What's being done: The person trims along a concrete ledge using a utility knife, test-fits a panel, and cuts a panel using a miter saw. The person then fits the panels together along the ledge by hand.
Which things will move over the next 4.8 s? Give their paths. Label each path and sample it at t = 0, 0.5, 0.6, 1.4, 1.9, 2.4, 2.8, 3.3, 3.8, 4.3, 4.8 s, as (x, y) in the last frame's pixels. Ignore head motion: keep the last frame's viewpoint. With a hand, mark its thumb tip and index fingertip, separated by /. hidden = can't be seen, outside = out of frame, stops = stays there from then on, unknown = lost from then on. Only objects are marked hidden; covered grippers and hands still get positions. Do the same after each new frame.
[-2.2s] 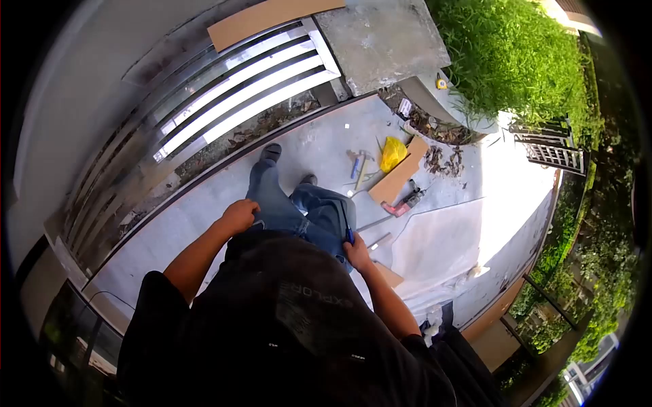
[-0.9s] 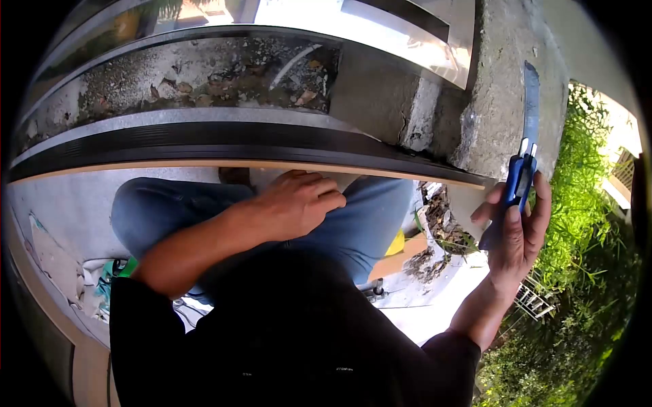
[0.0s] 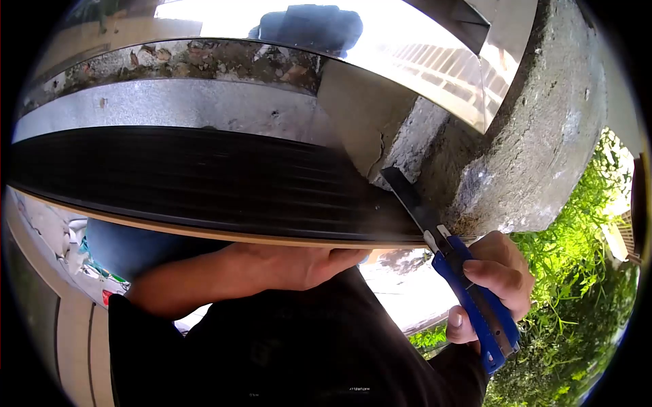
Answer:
blue utility knife: (454, 267) (445, 273) (446, 271) (455, 266) (452, 286) (463, 301) (481, 324) (444, 261) (461, 260) (453, 280) (459, 294)
left hand: (346, 249)/(368, 222) (356, 237)/(379, 211) (354, 238)/(378, 212) (360, 233)/(384, 209) (357, 230)/(370, 209) (364, 235)/(362, 223) (361, 234)/(362, 219) (366, 243)/(355, 215) (363, 233)/(369, 210) (363, 237)/(359, 224) (357, 236)/(360, 228)
right hand: (442, 322)/(470, 266) (428, 316)/(440, 280) (427, 316)/(440, 280) (441, 294)/(458, 251) (437, 320)/(453, 283) (441, 343)/(462, 304) (435, 394)/(500, 329) (434, 304)/(452, 255) (448, 294)/(472, 249) (435, 320)/(456, 275) (436, 339)/(468, 293)

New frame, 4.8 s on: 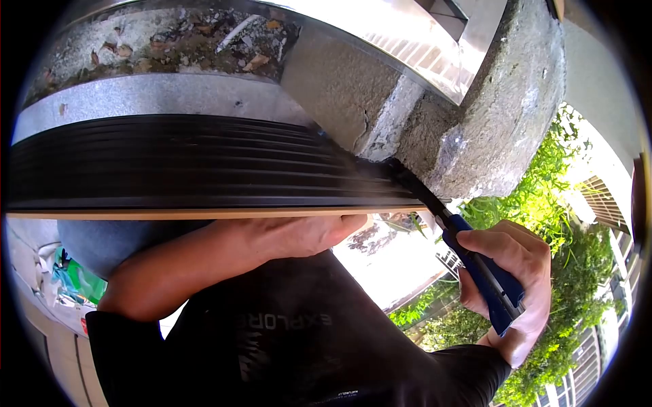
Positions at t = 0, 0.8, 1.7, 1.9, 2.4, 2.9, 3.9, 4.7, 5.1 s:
blue utility knife: (461, 239) (460, 235) (469, 245) (484, 265) (523, 295) (449, 289) (387, 264) (218, 263) (232, 289)
clear plastic bag: hidden hidden hidden hidden hidden hidden (219, 249) (163, 332) (165, 325)
left hand: (348, 208)/(349, 200) (344, 214)/(345, 211) (346, 211)/(336, 210) (352, 212)/(341, 206) (344, 217)/(350, 216) (232, 163)/(229, 159) (197, 247)/(212, 232) (182, 337)/(166, 325) (173, 332)/(146, 313)
right hand: (448, 283)/(468, 237) (457, 279)/(464, 239) (469, 287)/(476, 248) (472, 316)/(502, 272) (520, 326)/(536, 299) (445, 294)/(454, 285) (367, 312)/(387, 295) (244, 331)/(237, 344) (272, 341)/(266, 356)

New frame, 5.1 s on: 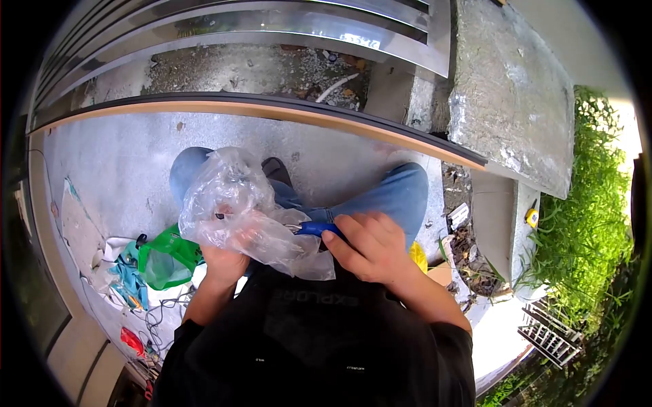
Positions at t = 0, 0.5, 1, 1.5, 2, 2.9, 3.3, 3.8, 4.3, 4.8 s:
blue utility knife: (311, 228) (322, 233) (412, 258) (424, 223) stops
clear plastic bag: (244, 216) (263, 210) (259, 168) (379, 181) (483, 227) hidden hidden hidden (232, 311) (232, 311)
long tan panel with black ribbed back: (250, 105) (250, 105) (250, 105) (250, 105) (250, 105) (276, 107) (276, 104) (174, 113) (109, 129) (528, 230)
left hand: (247, 227)/(236, 197) (260, 220)/(253, 199) (250, 177)/(243, 152) (370, 205)/(377, 170) (435, 253)/(451, 227) (259, 111)/(250, 74) (260, 110)/(250, 73) unknown
right hand: (336, 239)/(328, 232) (376, 246)/(374, 239) (428, 259)/(446, 252) (391, 256)/(391, 233) (481, 251)/(477, 248) (483, 164)/(478, 166) (480, 164)/(478, 167) unknown

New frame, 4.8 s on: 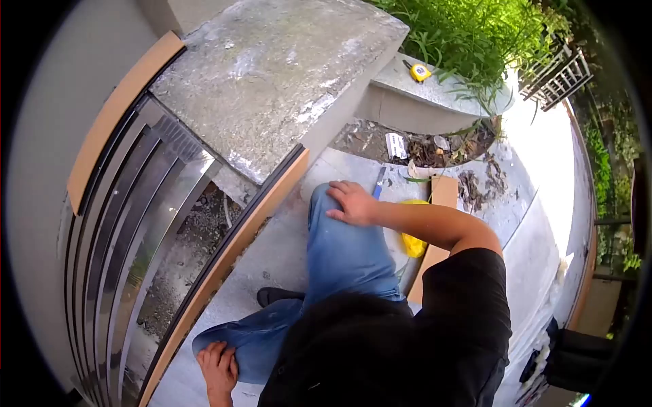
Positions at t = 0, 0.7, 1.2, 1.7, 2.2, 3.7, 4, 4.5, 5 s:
short tan panel: (444, 195) (444, 195) (444, 195) (444, 195) (444, 195) (444, 195) (442, 202) (452, 206) (462, 218)
left hand: (232, 356)/(230, 349) (259, 367)/(269, 360) outside/(262, 403) outside (473, 357)/(465, 339) (481, 272)/(480, 271) (436, 198)/(436, 191) (435, 217)/(429, 204) (441, 217)/(437, 205)
right hand: (332, 206)/(333, 189) (377, 322)/(368, 319) outside outside outside (490, 227)/(489, 227) (454, 209)/(456, 209) (455, 211)/(449, 215) (478, 216)/(474, 219)

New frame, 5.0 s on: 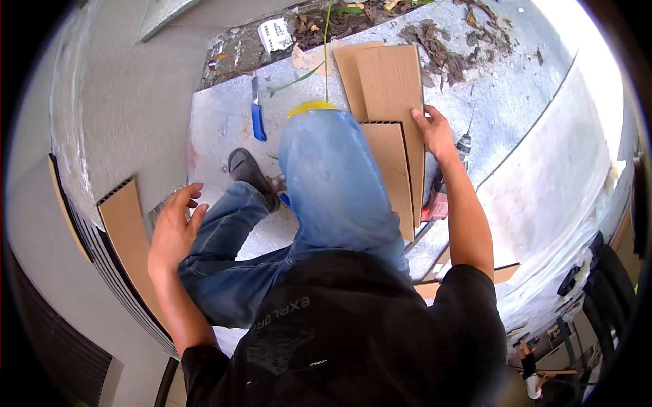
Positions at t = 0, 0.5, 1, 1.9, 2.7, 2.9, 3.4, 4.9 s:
short tan panel: (395, 112) (485, 174) (483, 167) (314, 14) (125, 83) (129, 83) (121, 85) (140, 61)
left hand: (202, 207)/(198, 187) (200, 199)/(197, 180) (199, 209)/(193, 189) (208, 226)/(200, 211) (176, 212)/(170, 194) (176, 204)/(168, 185) (181, 203)/(173, 181) (191, 178)/(185, 157)
right hand: (415, 112)/(421, 112) (515, 139)/(518, 141) (494, 139)/(504, 141) (328, 68)/(318, 30) (90, 106)/(86, 108) (96, 102)/(90, 101) (96, 100)/(76, 100) (97, 98)/(99, 91)

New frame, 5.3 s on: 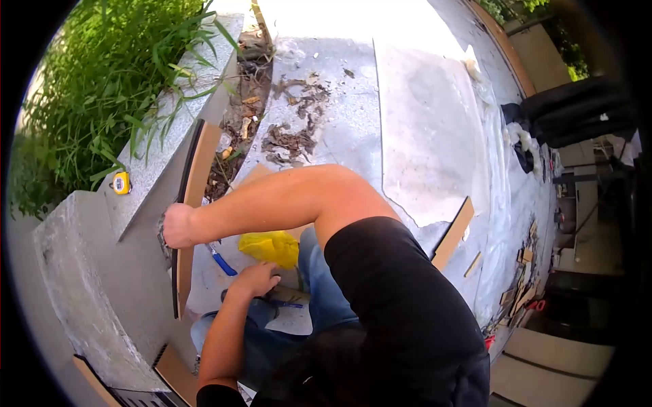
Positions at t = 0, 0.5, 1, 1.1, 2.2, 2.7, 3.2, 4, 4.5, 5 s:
short tan panel: (191, 216) (471, 279) outside outside hidden hidden (578, 300) (545, 306) (559, 291) (551, 301)
left hand: (275, 279)/(272, 270) (284, 362)/(283, 349) unknown
right hand: (184, 238)/(186, 236) (472, 280)/(467, 280) outside outside unknown

